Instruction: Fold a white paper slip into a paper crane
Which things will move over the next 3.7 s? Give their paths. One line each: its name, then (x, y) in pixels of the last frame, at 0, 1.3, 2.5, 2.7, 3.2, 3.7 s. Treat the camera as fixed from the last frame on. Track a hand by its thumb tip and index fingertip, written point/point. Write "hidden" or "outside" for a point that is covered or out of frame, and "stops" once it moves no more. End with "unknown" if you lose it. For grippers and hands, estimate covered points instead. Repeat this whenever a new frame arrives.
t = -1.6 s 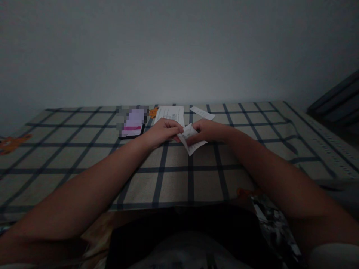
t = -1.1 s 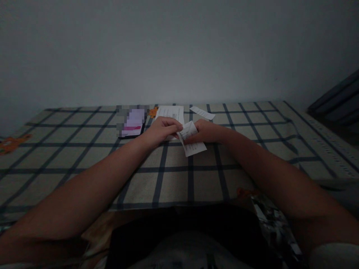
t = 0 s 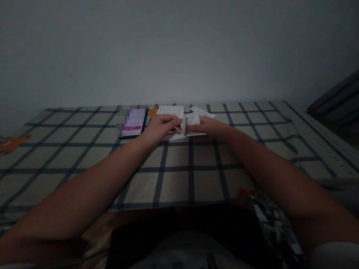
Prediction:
folded white paper slip: (190, 124) (182, 126) (183, 125) (182, 125) (182, 131) (182, 130)
right hand: (184, 128)/(184, 129) (185, 123)/(190, 128) (185, 120)/(186, 123) (185, 124)/(186, 126) (188, 129)/(190, 131) (188, 127)/(191, 129)

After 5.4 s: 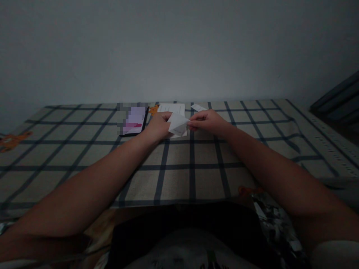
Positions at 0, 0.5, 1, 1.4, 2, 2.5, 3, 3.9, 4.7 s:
folded white paper slip: (178, 125) (177, 125) (177, 126) (179, 123) (183, 120) (182, 120) (185, 129) stops
left hand: (187, 128)/(182, 125) (186, 130)/(181, 127) (185, 131)/(181, 127) (184, 119)/(183, 119) (185, 122)/(185, 112) (187, 120)/(183, 122) (188, 124)/(185, 127) (188, 126)/(182, 125) (188, 123)/(182, 124)
right hand: (187, 125)/(189, 128) (186, 126)/(188, 129) (186, 125)/(189, 129) (188, 121)/(191, 124) (189, 119)/(194, 123) (187, 121)/(193, 127) (187, 120)/(193, 125) (187, 124)/(191, 126) (187, 124)/(187, 126)

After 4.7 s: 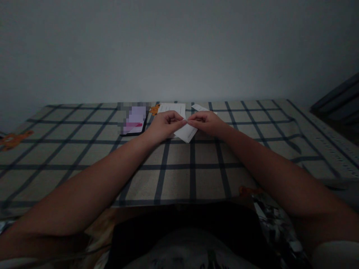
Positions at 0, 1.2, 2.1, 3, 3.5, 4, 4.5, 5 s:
folded white paper slip: (186, 132) (181, 123) (185, 125) (188, 122) (185, 118) (184, 117) (183, 117) (184, 120)
left hand: (188, 123)/(182, 124) (178, 114)/(172, 115) (186, 115)/(182, 120) (186, 118)/(187, 117) (181, 115)/(183, 114) (180, 115)/(183, 108) (180, 117)/(183, 108) (185, 116)/(184, 110)
right hand: (188, 124)/(188, 126) (193, 116)/(193, 119) (188, 120)/(194, 126) (189, 119)/(193, 120) (189, 120)/(188, 106) (188, 123)/(183, 112) (189, 121)/(184, 112) (189, 120)/(184, 120)

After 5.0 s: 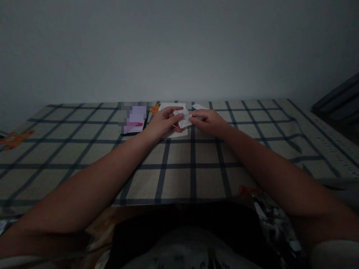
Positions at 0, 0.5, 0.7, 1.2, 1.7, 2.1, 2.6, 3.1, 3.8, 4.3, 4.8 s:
folded white paper slip: (185, 120) (187, 121) (186, 123) (185, 125) (185, 128) (185, 128) (183, 129) (179, 123) (183, 121) (185, 125) (186, 124)
left hand: (186, 116)/(184, 110) (188, 122)/(185, 111) (185, 125)/(187, 115) (185, 120)/(186, 118) (187, 127)/(189, 117) (189, 125)/(188, 116) (189, 127)/(190, 118) (183, 122)/(184, 111) (183, 122)/(186, 113) (188, 127)/(189, 115) (188, 127)/(190, 113)

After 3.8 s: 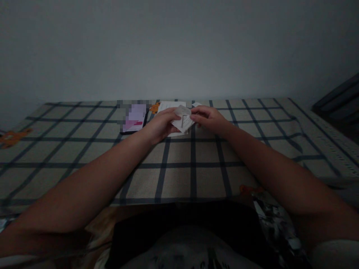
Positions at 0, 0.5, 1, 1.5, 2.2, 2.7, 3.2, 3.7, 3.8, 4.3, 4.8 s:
left hand: (183, 120)/(186, 112) (188, 126)/(190, 114) (188, 126)/(190, 111) (190, 126)/(188, 109) (190, 128)/(189, 109) (189, 125)/(187, 108) (189, 126)/(186, 107) (187, 124)/(185, 107) (187, 125)/(185, 107) (187, 126)/(186, 107) (188, 128)/(187, 108)

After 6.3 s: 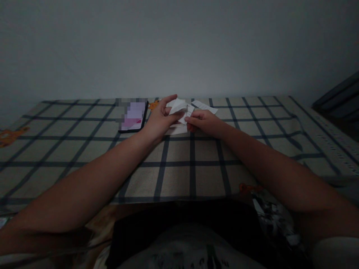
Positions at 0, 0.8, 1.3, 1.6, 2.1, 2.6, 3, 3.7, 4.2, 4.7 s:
folded white paper slip: (181, 111) (181, 111) (181, 113) (182, 119) (183, 121) (184, 128) (184, 128) (182, 130) (181, 131) (180, 132)
left hand: (187, 113)/(178, 97) (183, 114)/(176, 97) (182, 115)/(176, 98) (186, 123)/(186, 107) (185, 116)/(186, 110) (187, 115)/(184, 120) (188, 114)/(185, 115) (186, 112)/(182, 115) stops
right hand: (183, 119)/(188, 127) (183, 122)/(187, 128) (185, 116)/(190, 120) (185, 117)/(184, 115) (184, 118)/(188, 120) (183, 121)/(186, 122) (184, 119)/(188, 124) stops

